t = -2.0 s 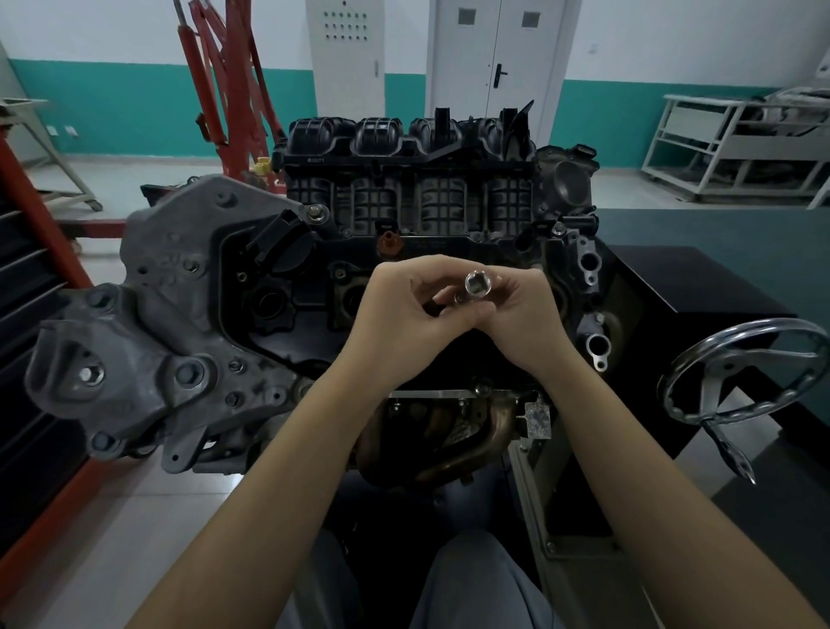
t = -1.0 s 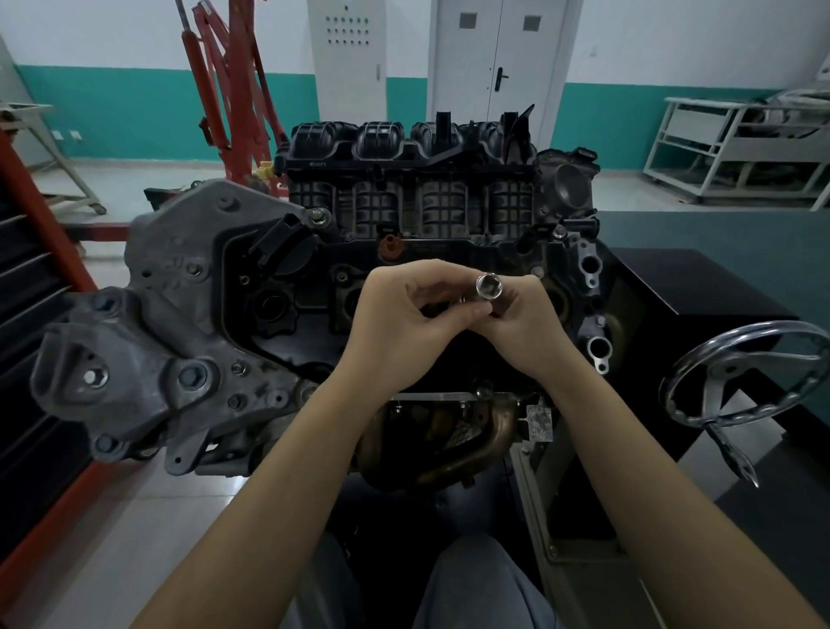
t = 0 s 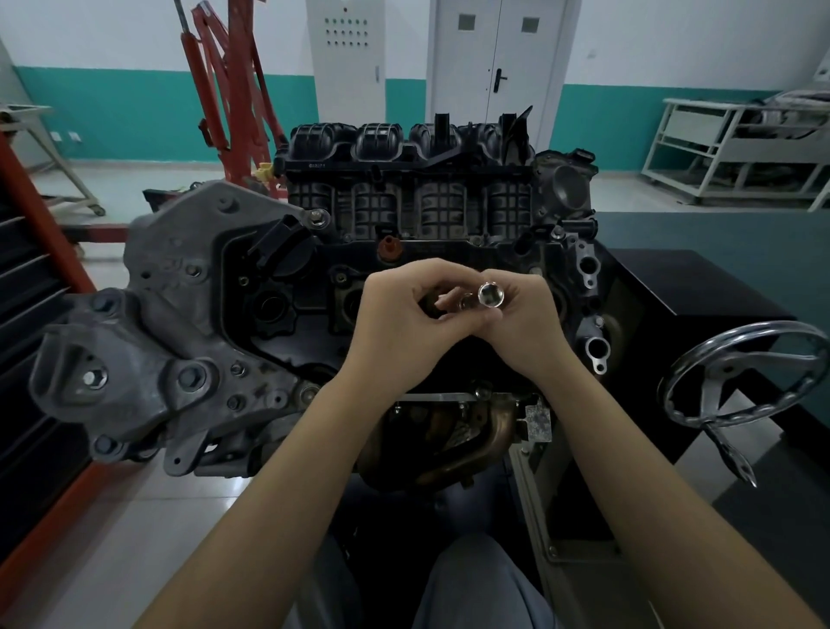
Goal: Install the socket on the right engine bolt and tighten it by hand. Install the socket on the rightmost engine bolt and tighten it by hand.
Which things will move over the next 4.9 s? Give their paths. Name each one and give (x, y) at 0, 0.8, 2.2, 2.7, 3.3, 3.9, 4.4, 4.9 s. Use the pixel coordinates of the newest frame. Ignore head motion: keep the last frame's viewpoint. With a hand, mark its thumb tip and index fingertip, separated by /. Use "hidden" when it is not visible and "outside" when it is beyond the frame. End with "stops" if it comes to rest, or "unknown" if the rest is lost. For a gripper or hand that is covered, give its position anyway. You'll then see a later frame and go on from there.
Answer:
chrome socket with extension bar: (488, 297) (468, 291) hidden hidden hidden hidden hidden hidden

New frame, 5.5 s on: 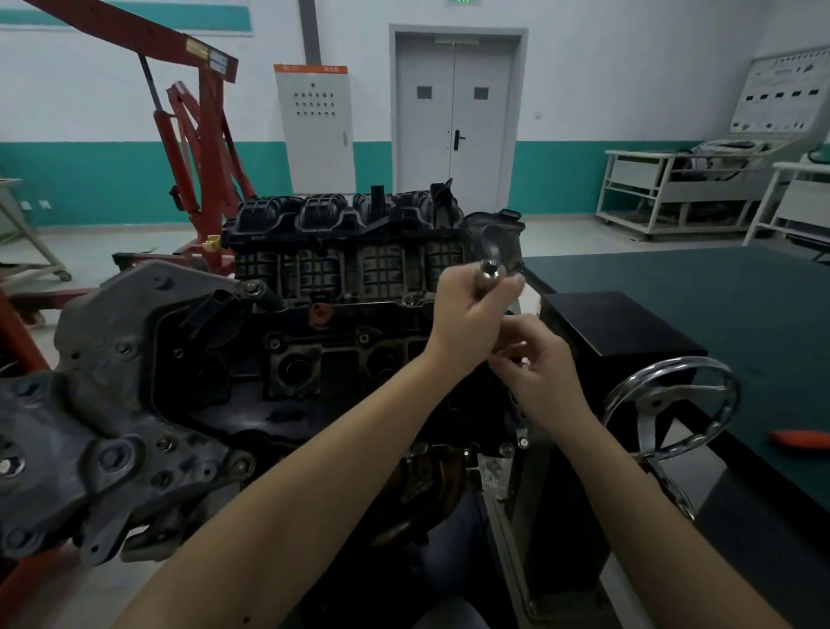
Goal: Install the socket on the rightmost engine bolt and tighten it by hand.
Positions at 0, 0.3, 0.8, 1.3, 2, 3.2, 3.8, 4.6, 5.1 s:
chrome socket with extension bar: (488, 275) (500, 310) (492, 320) (490, 330) (491, 330) (494, 335) (499, 341) (486, 333) (488, 335)
left hand: (523, 272)/(494, 305) (529, 313)/(513, 338) (483, 344)/(491, 320) (485, 351)/(496, 322) (494, 348)/(496, 328) (502, 355)/(506, 327) (504, 366)/(511, 332) (495, 354)/(502, 321) (502, 355)/(500, 328)
right hand: (485, 353)/(478, 328) (471, 345)/(462, 332) (459, 353)/(451, 334) (466, 354)/(459, 333) (463, 361)/(456, 333) (466, 360)/(459, 333) (465, 361)/(459, 339) (463, 360)/(455, 330) (463, 360)/(457, 338)

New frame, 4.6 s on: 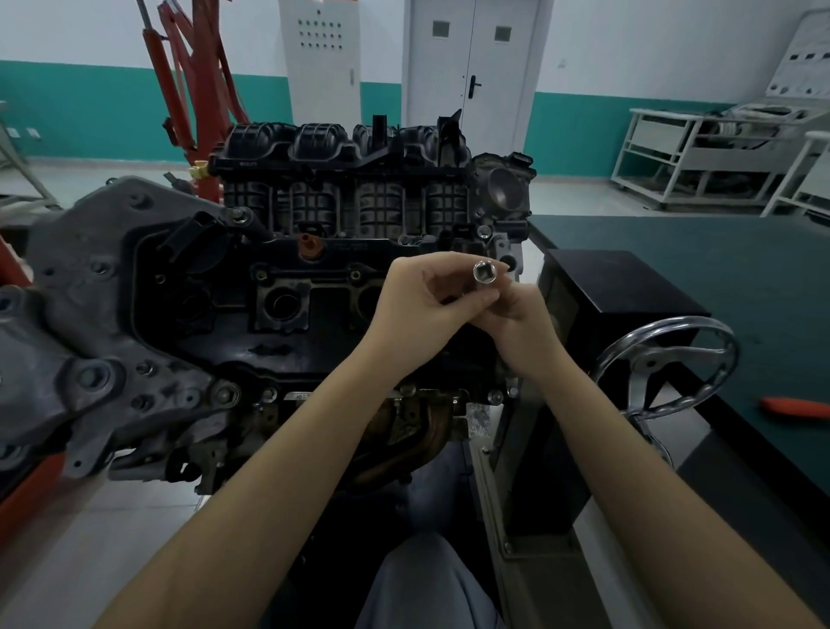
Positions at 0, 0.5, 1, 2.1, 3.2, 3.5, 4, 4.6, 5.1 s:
chrome socket with extension bar: (482, 274) (485, 277) (492, 279) (495, 273) (492, 278) (488, 278) (492, 271) (500, 270) (488, 275)

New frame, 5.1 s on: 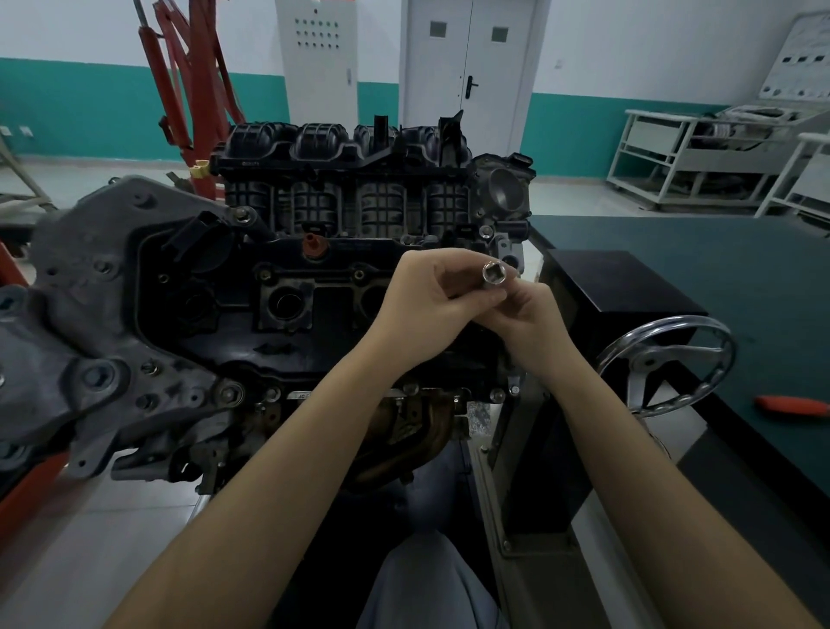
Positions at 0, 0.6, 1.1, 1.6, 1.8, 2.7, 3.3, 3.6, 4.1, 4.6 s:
chrome socket with extension bar: (493, 275) (492, 274) (488, 271) (507, 275) (508, 272) (506, 273) (512, 268) (516, 274) (525, 273) (515, 274)
left hand: (493, 294)/(507, 265) (498, 295)/(501, 268) (497, 292)/(502, 262) (496, 302)/(509, 262) (508, 298)/(506, 271) (502, 297)/(513, 266) (504, 297)/(513, 254) (501, 301)/(513, 257) (509, 299)/(515, 267) (516, 294)/(514, 273)
right hand: (467, 305)/(463, 260) (460, 305)/(454, 280) (461, 302)/(455, 268) (465, 308)/(460, 266) (461, 305)/(457, 278) (465, 305)/(461, 273) stops

